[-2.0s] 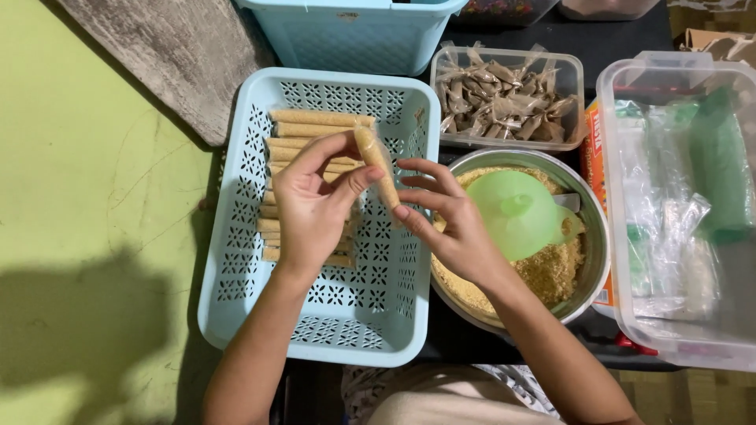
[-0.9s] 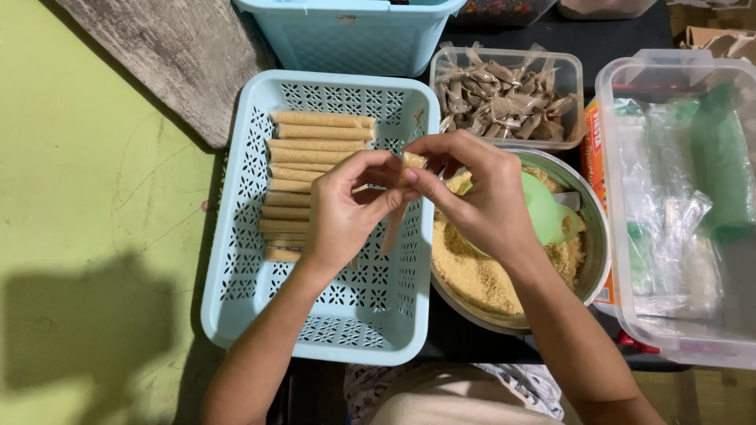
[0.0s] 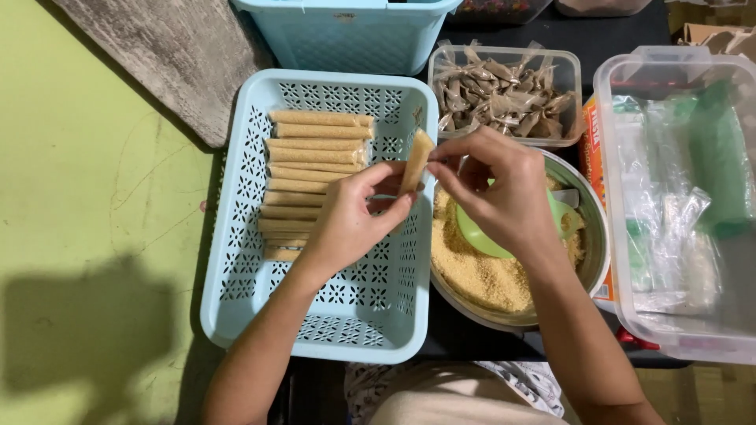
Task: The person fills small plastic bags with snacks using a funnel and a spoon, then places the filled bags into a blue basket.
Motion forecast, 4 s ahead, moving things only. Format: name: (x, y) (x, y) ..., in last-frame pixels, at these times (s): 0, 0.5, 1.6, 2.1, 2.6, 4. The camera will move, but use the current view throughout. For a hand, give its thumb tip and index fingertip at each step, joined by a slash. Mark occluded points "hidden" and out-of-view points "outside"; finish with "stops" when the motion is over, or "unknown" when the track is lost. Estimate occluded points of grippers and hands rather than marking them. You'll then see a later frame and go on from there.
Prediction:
filled tube-shaped snack bag: (411, 175) (401, 187) (399, 194) (401, 199) stops
left hand: (416, 200)/(422, 174) (402, 214)/(408, 199) (410, 187)/(414, 167) (414, 197)/(412, 176) (421, 201)/(408, 179) (424, 242)/(404, 145)
right hand: (437, 170)/(438, 156) (468, 140)/(465, 126) (417, 173)/(444, 114) (430, 145)/(424, 142) (423, 151)/(407, 146) (396, 192)/(394, 187)

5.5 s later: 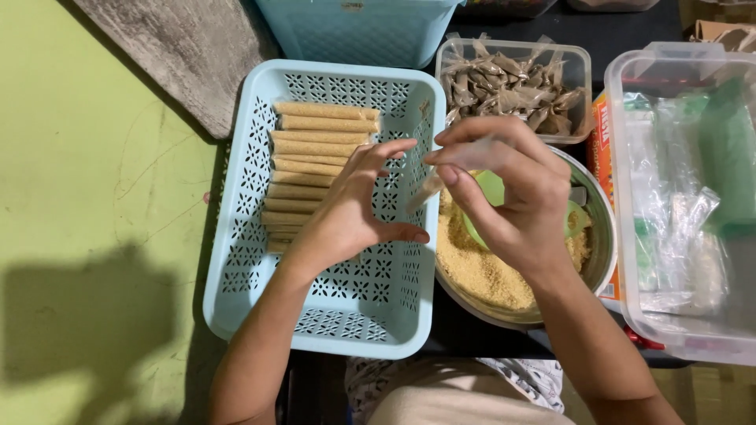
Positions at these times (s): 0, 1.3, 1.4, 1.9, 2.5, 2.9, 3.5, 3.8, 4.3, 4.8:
filled tube-shaped snack bag: (425, 189) (419, 174) (424, 171) (432, 179) (412, 158) (394, 158) (388, 160) (390, 175) (368, 181) (335, 156)
left hand: (430, 241)/(411, 139) (420, 195)/(420, 166) (421, 192)/(422, 165) (425, 196)/(429, 166) (410, 175)/(404, 147) (389, 160)/(377, 118) (392, 156)/(379, 120) (403, 171)/(396, 137) (378, 186)/(382, 167) (315, 164)/(321, 155)
right hand: (441, 164)/(439, 160) (473, 96)/(502, 50) (479, 95)/(521, 44) (471, 81)/(510, 40) (416, 149)/(417, 107) (400, 151)/(401, 141) (406, 182)/(401, 185) (408, 135)/(405, 100) (390, 155)/(386, 137) (364, 158)/(362, 141)

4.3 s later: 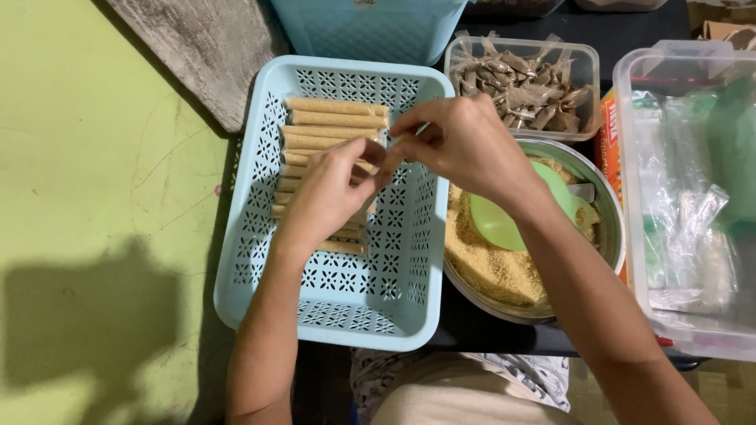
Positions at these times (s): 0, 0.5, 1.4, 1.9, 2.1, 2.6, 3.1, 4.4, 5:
filled tube-shaped snack bag: (378, 175) (344, 151) (325, 151) (331, 155) stops
empty clear plastic bag: hidden hidden hidden hidden hidden hidden hidden (661, 185) (548, 215)
left hand: (387, 181)/(391, 162) (325, 159)/(331, 150) (281, 154)/(283, 134) (287, 146)/(293, 139) (298, 99)/(293, 111) (481, 237)/(478, 225) (496, 283)/(474, 274) (488, 257)/(504, 249) (462, 192)/(506, 188)
right hand: (400, 149)/(396, 132) (373, 153)/(372, 136) (362, 161)/(364, 142) (394, 164)/(396, 164) (409, 177)/(412, 179) (582, 235)/(561, 220) (651, 221)/(660, 191) (668, 173)/(674, 165) (550, 230)/(531, 225)

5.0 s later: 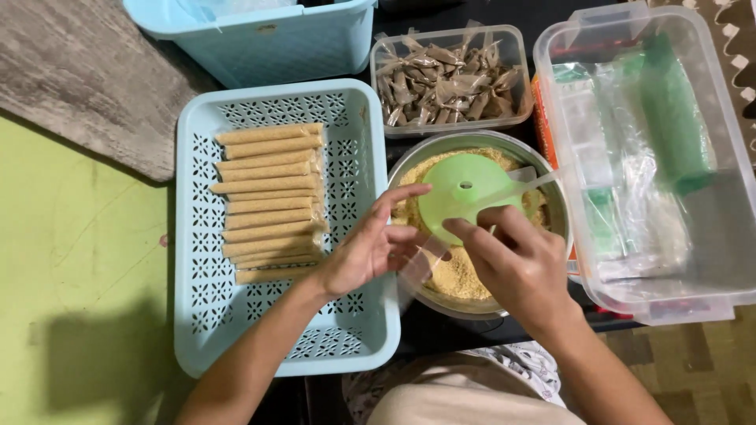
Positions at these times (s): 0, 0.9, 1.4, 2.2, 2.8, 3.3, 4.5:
empty clear plastic bag: (472, 213) (451, 202) (434, 205) (381, 218) (386, 215) stops
green plastic funnel: (469, 196) (469, 196) (469, 196) (469, 196) (469, 196) (468, 198) (519, 152)
left hand: (379, 207)/(431, 190) (384, 234)/(389, 212) (345, 237)/(348, 233) (393, 236)/(407, 205) (397, 229)/(398, 198) (387, 220)/(386, 212) (393, 229)/(395, 212)
right hand: (478, 227)/(456, 226) (487, 214)/(465, 178) (492, 219)/(482, 172) (399, 260)/(376, 216) (407, 244)/(386, 223) (494, 199)/(495, 165) (479, 194)/(444, 182)

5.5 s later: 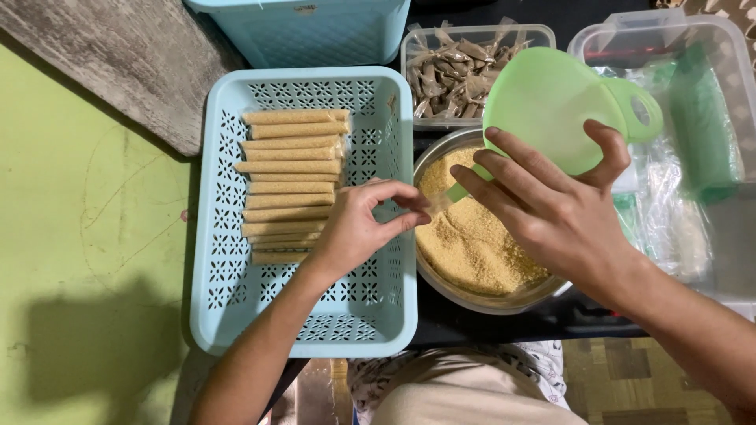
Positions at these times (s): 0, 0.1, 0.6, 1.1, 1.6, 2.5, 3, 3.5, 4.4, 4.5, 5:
empty clear plastic bag: (428, 209) (427, 209) (426, 209) (406, 218) (402, 207) (397, 212) (392, 207) (387, 196) hidden hidden hidden
green plastic funnel: (547, 118) (549, 115) (542, 110) (517, 129) (507, 146) (481, 169) (492, 161) (490, 151) (424, 194) (420, 203) (412, 201)
small grey measuring spoon: (548, 173) (548, 173) (548, 173) (548, 173) (548, 173) (548, 173) (548, 173) (548, 173) (548, 173) (548, 173) (494, 180)
left hand: (426, 223)/(427, 202) (422, 222)/(426, 200) (426, 224)/(426, 203) (426, 215)/(425, 194) (420, 207)/(416, 191) (413, 212)/(410, 197) (408, 206)/(406, 190) (416, 205)/(415, 180) (387, 232)/(387, 215) (386, 226)/(377, 223) (373, 200)/(357, 220)
right hand: (495, 174)/(458, 167) (498, 174)/(458, 164) (481, 169)/(450, 166) (455, 183)/(431, 173) (444, 181)/(432, 172) (500, 185)/(447, 141) (513, 202)/(532, 153) (515, 215)/(532, 181) (518, 209)/(467, 200) (528, 196)/(463, 200) (518, 172)/(526, 171)

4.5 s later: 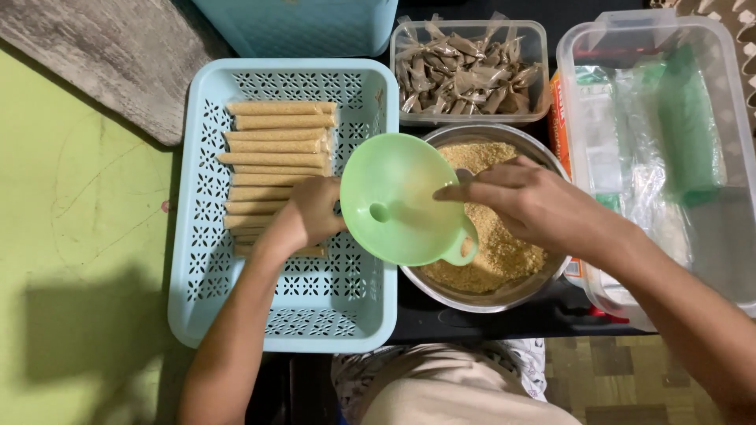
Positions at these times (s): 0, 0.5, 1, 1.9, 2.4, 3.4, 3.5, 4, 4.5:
small grey measuring spoon: (465, 178) (476, 179) (475, 181) (497, 193) (497, 152) (468, 168) (465, 176) hidden hidden
left hand: (369, 221)/(359, 218) (355, 194)/(338, 214) (344, 202)/(346, 219) (349, 207)/(345, 229) (351, 209)/(345, 228) (345, 211)/(346, 226) (345, 211)/(346, 227) (349, 212)/(343, 227) (351, 206)/(344, 227)
right hand: (509, 195)/(443, 196) (502, 170)/(511, 169) (506, 175)/(512, 166) (530, 208)/(524, 213) (544, 172)/(529, 160) (507, 175)/(488, 173) (502, 183)/(484, 181) (479, 215)/(462, 219) (485, 217)/(455, 220)

